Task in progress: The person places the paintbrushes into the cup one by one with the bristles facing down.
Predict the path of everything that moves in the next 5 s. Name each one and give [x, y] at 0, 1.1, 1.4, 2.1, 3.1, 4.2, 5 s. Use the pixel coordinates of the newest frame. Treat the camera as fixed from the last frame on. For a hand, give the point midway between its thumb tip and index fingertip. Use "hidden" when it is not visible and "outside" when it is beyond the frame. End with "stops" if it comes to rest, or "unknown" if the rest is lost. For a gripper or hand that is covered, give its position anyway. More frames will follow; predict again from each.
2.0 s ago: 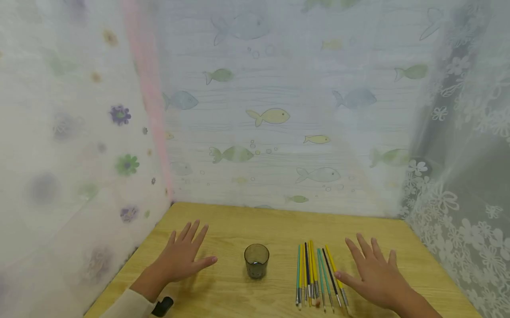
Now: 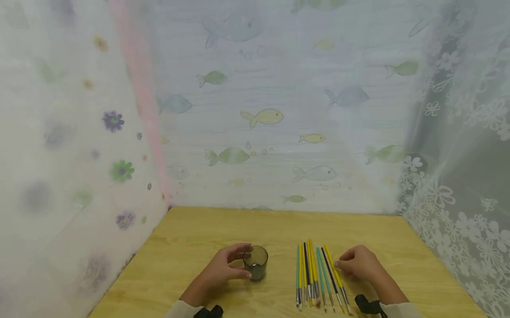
long yellow paintbrush: [339, 278] [339, 278] [340, 278] [341, 269] [324, 226] [296, 226] [282, 238]
left hand: [249, 257] [248, 258] [248, 258] [250, 256] [259, 254] stops
right hand: [333, 263] [332, 269] [332, 267] [335, 255] [324, 217] [295, 223] [281, 233]

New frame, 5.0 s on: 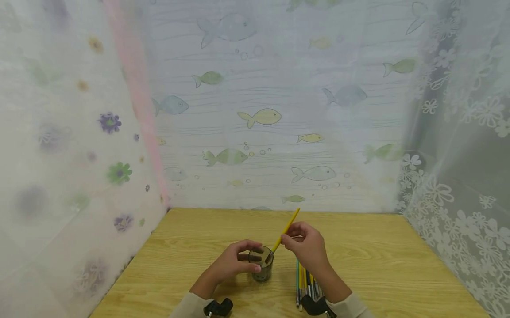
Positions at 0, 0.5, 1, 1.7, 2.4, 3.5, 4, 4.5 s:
long yellow paintbrush: [281, 238] [276, 244] stops
right hand: [280, 234] [276, 239] [274, 242] [279, 237] [297, 231] [321, 241] [326, 254] [325, 261]

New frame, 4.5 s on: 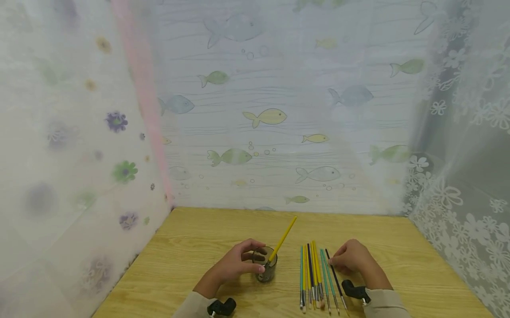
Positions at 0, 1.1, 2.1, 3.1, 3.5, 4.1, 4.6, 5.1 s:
thin black paintbrush: [336, 280] [339, 279] [339, 279] [331, 258] [326, 246] [316, 231] [306, 228] [290, 236]
right hand: [329, 263] [332, 264] [334, 268] [326, 241] [324, 231] [321, 218] [312, 218] [296, 225]

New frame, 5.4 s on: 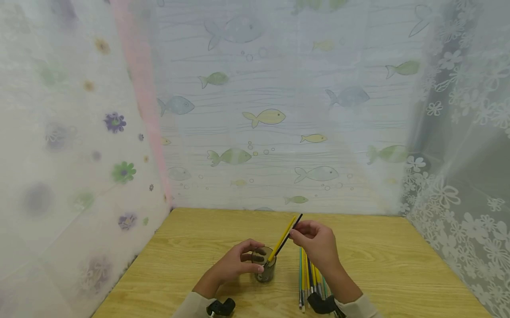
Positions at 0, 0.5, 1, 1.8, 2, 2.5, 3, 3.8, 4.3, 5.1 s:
thin black paintbrush: [284, 241] [280, 248] stops
right hand: [289, 230] [281, 238] [279, 241] [288, 233] [293, 229] [309, 226] [315, 231] [323, 246] [323, 251] [318, 262]

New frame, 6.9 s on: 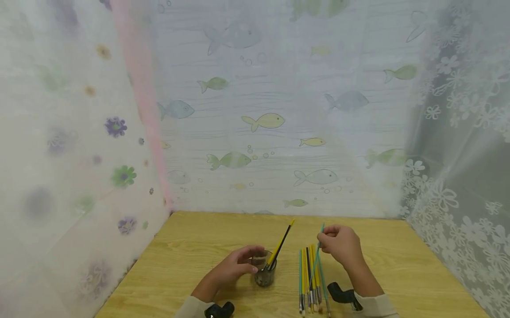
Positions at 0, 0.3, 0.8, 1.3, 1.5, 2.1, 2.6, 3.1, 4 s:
thin teal paintbrush: [317, 255] [312, 249] [305, 234] [292, 238] [290, 239] [285, 242] [280, 250] stops
right hand: [318, 234] [317, 227] [314, 220] [302, 223] [300, 225] [293, 228] [286, 235] [282, 240] [291, 237]

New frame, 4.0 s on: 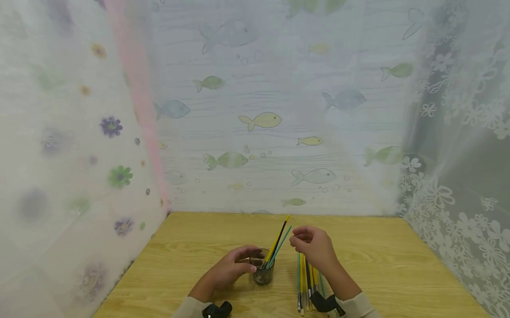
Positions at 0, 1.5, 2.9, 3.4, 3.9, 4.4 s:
right hand: [289, 236] [319, 261] [309, 266] [308, 267] [310, 268] [313, 264]

